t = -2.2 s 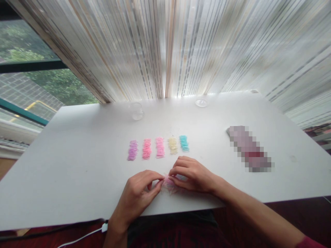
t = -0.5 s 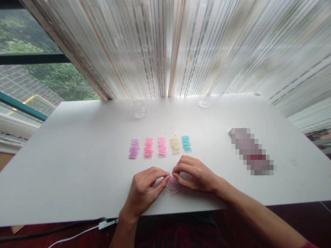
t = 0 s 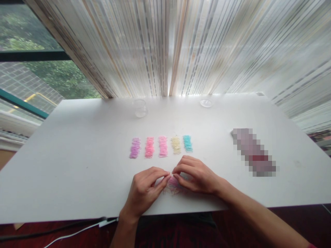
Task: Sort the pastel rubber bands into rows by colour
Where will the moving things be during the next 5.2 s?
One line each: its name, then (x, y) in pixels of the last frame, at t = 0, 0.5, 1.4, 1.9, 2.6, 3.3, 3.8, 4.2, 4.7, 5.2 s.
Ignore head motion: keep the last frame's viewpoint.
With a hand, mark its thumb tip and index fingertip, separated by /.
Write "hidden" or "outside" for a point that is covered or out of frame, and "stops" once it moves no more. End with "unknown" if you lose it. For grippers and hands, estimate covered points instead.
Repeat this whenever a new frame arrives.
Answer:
pale yellow rubber band: (171, 174) (171, 173) (178, 154) (177, 155) hidden hidden hidden hidden hidden hidden
coral pink rubber band: hidden hidden hidden hidden (160, 180) (171, 174) (170, 173) (170, 173) (157, 164) (148, 158)
left hand: (167, 178)/(170, 176) (166, 177)/(168, 176) (165, 175)/(166, 173) (158, 175)/(161, 174) (158, 180)/(160, 182) (167, 177)/(168, 171) (165, 176)/(168, 176) (166, 176)/(168, 174) (150, 169)/(153, 168) (144, 159)/(145, 158)
right hand: (176, 175)/(174, 177) (177, 173)/(174, 174) (182, 155)/(181, 156) (181, 158)/(179, 161) (179, 164)/(177, 166) (174, 175)/(172, 175) (174, 174)/(172, 175) (174, 173)/(173, 175) (175, 172)/(173, 174) (176, 171)/(174, 175)

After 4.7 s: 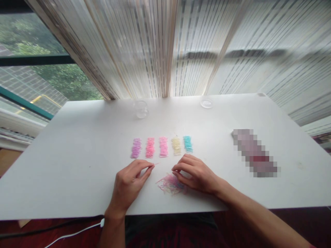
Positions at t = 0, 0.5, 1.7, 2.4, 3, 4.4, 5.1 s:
coral pink rubber band: (157, 164) (149, 158) hidden hidden hidden hidden hidden
coral pink rubber band: hidden hidden (160, 181) (170, 174) (170, 174) (154, 158) (149, 157)
left hand: (151, 168)/(154, 168) (145, 159)/(146, 158) (157, 179)/(158, 183) (165, 176)/(166, 175) (164, 176)/(165, 176) (150, 163)/(152, 163) (145, 157)/(144, 155)

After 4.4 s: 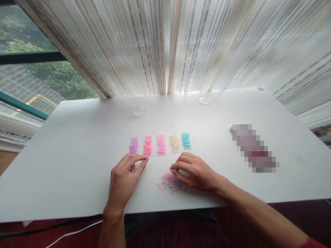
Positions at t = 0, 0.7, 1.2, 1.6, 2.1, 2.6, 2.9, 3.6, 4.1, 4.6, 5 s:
purple rubber band: hidden hidden hidden hidden hidden (166, 174) (168, 174) (163, 173) (165, 176) (171, 169) (170, 169)
left hand: (148, 161)/(150, 161) (142, 155)/(142, 153) (148, 164)/(150, 160) (158, 179)/(162, 174) (161, 175)/(164, 177) (162, 177)/(164, 178) (164, 178)/(165, 177) (160, 177)/(160, 177) (160, 179)/(161, 177) (167, 173)/(169, 171) (165, 173)/(167, 172)

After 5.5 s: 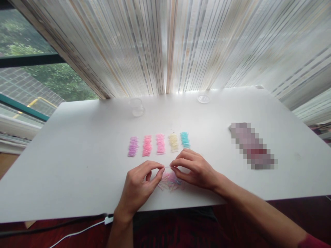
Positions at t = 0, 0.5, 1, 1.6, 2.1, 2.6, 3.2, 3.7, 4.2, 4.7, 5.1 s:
purple rubber band: (168, 167) (163, 164) (160, 155) (158, 158) (131, 158) (132, 157) (132, 157) hidden hidden hidden hidden
left hand: (162, 171)/(163, 169) (158, 165)/(160, 164) (155, 157)/(155, 156) (153, 160)/(154, 158) (124, 160)/(126, 159) (126, 159)/(128, 158) (126, 158)/(126, 158) (147, 170)/(150, 166) (158, 171)/(161, 171) (162, 175)/(165, 173) (162, 175)/(165, 174)

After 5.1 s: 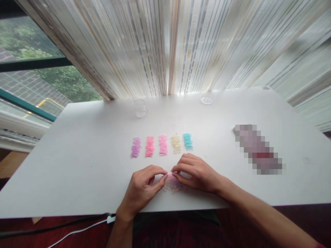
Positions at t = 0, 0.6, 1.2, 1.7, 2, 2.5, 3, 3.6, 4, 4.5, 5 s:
coral pink rubber band: (170, 173) (167, 171) (148, 155) (148, 156) hidden hidden hidden hidden hidden hidden hidden
light pink rubber band: hidden hidden hidden hidden hidden (161, 184) (157, 182) (169, 174) (165, 174) (169, 171) (164, 158)
left hand: (165, 176)/(167, 175) (160, 172)/(163, 171) (143, 156)/(144, 154) (143, 157)/(143, 154) (154, 169)/(157, 164) (156, 186)/(161, 184) (153, 181)/(156, 183) (163, 175)/(166, 176) (159, 175)/(161, 175) (163, 173)/(165, 173) (159, 159)/(160, 158)
right hand: (174, 173)/(173, 174) (174, 171)/(173, 173) (175, 171)/(174, 174) (175, 171)/(174, 174) (178, 164)/(176, 168) (177, 169)/(176, 171) (175, 172)/(174, 173) (174, 175)/(174, 176) (173, 176)/(172, 173) (174, 170)/(173, 172) (176, 165)/(175, 168)

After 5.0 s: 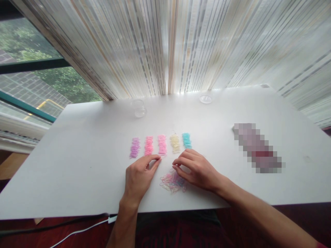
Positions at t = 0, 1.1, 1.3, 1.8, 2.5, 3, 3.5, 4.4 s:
pale yellow rubber band: hidden hidden hidden hidden (175, 171) (172, 172) (172, 167) (179, 153)
left hand: (158, 159)/(159, 158) (162, 164)/(165, 157) (162, 164)/(165, 158) (166, 172)/(170, 171) (167, 175)/(170, 174) (168, 176)/(171, 174) (166, 171)/(168, 168) (173, 156)/(174, 154)
right hand: (175, 165)/(174, 168) (176, 165)/(175, 168) (176, 165)/(175, 168) (184, 155)/(179, 157) (180, 175)/(179, 177) (176, 176)/(174, 177) (177, 167)/(176, 171) (185, 153)/(184, 157)

